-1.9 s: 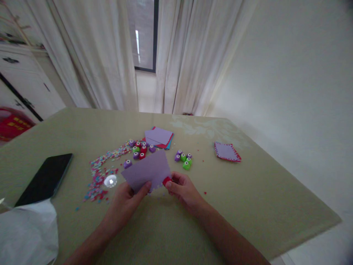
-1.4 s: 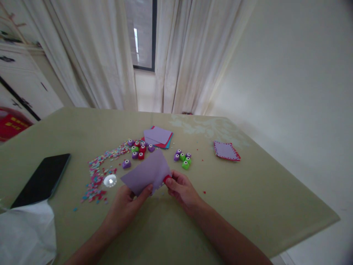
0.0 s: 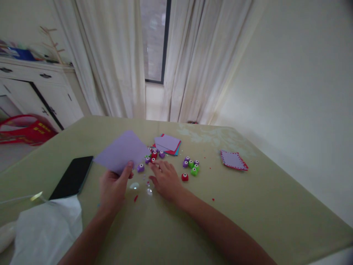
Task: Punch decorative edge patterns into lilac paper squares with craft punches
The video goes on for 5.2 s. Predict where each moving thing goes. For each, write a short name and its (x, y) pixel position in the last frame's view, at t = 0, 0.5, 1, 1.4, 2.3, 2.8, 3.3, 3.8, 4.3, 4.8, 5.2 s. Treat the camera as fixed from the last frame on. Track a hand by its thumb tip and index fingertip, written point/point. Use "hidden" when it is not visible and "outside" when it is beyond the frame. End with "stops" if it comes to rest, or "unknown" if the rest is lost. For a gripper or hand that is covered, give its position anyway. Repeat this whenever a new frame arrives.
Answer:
lilac paper square: (123, 153) (145, 159) (148, 165) (151, 167) (153, 169) (155, 174) (155, 173) (154, 173) (154, 173) (153, 173) (151, 173)
purple craft punch: (141, 168) (162, 193) (177, 177) (178, 178) (178, 178) (179, 179) (178, 177) (178, 179) (177, 179) (175, 181) (176, 178)
left hand: (133, 163)/(130, 172) (148, 171)/(145, 179) (151, 175)/(149, 181) (154, 178)/(152, 184) (156, 179)/(153, 186) (159, 182)/(156, 188) (158, 181)/(156, 189) (158, 183)/(155, 193) stops
right hand: (150, 177)/(148, 166) (163, 199)/(161, 190) (179, 172)/(175, 180) (181, 172)/(176, 182) (182, 172)/(178, 183) (181, 172)/(178, 183) (179, 172)/(175, 179) (178, 172)/(175, 181) (178, 173)/(174, 178) (173, 178)/(172, 180) (173, 180)/(171, 176)

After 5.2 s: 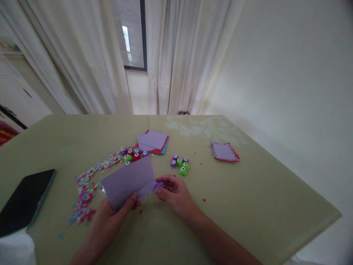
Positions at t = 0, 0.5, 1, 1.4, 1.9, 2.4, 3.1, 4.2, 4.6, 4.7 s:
right hand: (154, 190)/(155, 182) (151, 198)/(154, 185) (154, 192)/(155, 185) (157, 188)/(156, 184) (155, 191)/(156, 185) (154, 194)/(155, 185) (158, 183)/(157, 183) (155, 188)/(155, 183) (156, 185)/(156, 182) (155, 184)/(156, 184)

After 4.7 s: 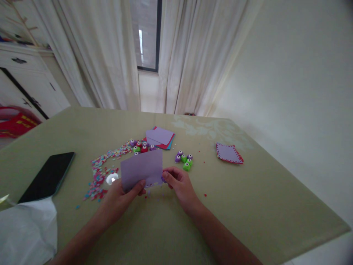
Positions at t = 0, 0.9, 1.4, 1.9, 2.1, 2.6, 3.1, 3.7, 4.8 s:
lilac paper square: (142, 170) (145, 170) (143, 167) (143, 169) (143, 168) (144, 168) (145, 169) (127, 157) (131, 162)
left hand: (145, 180)/(142, 190) (146, 180)/(143, 190) (145, 177)/(143, 186) (146, 178)/(143, 185) (146, 178)/(143, 184) (147, 178)/(145, 187) (147, 179)/(143, 190) (132, 167)/(131, 174) (135, 171)/(133, 184)
right hand: (161, 172)/(161, 173) (159, 178)/(163, 176) (159, 180)/(160, 176) (156, 185)/(158, 179) (155, 186)/(157, 180) (155, 185)/(157, 182) (153, 187)/(156, 183) (162, 180)/(158, 171) (162, 180)/(164, 170)

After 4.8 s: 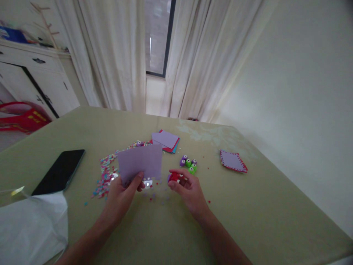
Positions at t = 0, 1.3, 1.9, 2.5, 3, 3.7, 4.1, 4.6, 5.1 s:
lilac paper square: (140, 163) (155, 178) (157, 176) (153, 174) stops
left hand: (143, 173)/(140, 185) (152, 187)/(150, 197) (154, 185)/(151, 195) (153, 182)/(149, 188) (154, 184)/(151, 193) stops
right hand: (169, 184)/(170, 174) (168, 182)/(171, 181) (167, 183)/(170, 186) (166, 186)/(169, 182) (168, 182)/(170, 185) stops

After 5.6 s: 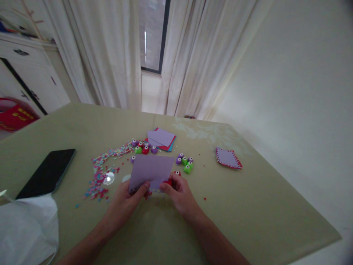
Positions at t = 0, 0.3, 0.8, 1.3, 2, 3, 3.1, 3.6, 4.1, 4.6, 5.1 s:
lilac paper square: (151, 174) (151, 173) (146, 170) (142, 166) (115, 151) (143, 171) stops
red craft punch: (168, 183) (168, 182) (166, 180) (182, 168) (179, 166) stops
purple craft punch: (133, 159) (133, 159) hidden hidden hidden (172, 170) stops
left hand: (150, 182)/(147, 192) (150, 182)/(147, 192) (148, 179)/(145, 186) (143, 176)/(141, 184) (121, 162)/(122, 171) (146, 179)/(140, 188) stops
right hand: (160, 184)/(164, 186) (160, 184)/(165, 184) (162, 179)/(162, 181) (177, 168)/(183, 159) (136, 167)/(136, 159) (171, 171)/(167, 166) (173, 170)/(166, 165) (172, 172)/(169, 167) (168, 174)/(168, 169) (166, 177)/(166, 171) (170, 172)/(170, 168)

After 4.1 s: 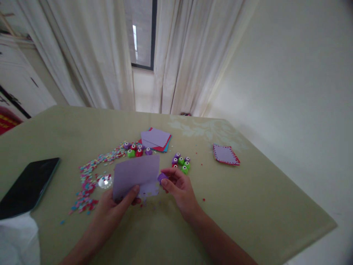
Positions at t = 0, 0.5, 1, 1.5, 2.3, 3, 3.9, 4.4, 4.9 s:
lilac paper square: (137, 177) (137, 178) (137, 178) (138, 178) (142, 181) stops
purple craft punch: (162, 179) (162, 180) (164, 178) (164, 179) (161, 183) stops
left hand: (139, 187)/(135, 193) (140, 187)/(136, 195) (141, 187)/(136, 195) (140, 187)/(136, 195) (143, 189)/(140, 198) (145, 192)/(141, 201) (146, 193)/(142, 205) (145, 191)/(142, 202) (145, 191)/(142, 200)
right hand: (162, 180)/(162, 172) (160, 183)/(160, 175) (164, 177)/(164, 171) (164, 177)/(164, 172) (159, 185)/(164, 173) (157, 186)/(156, 185) stops

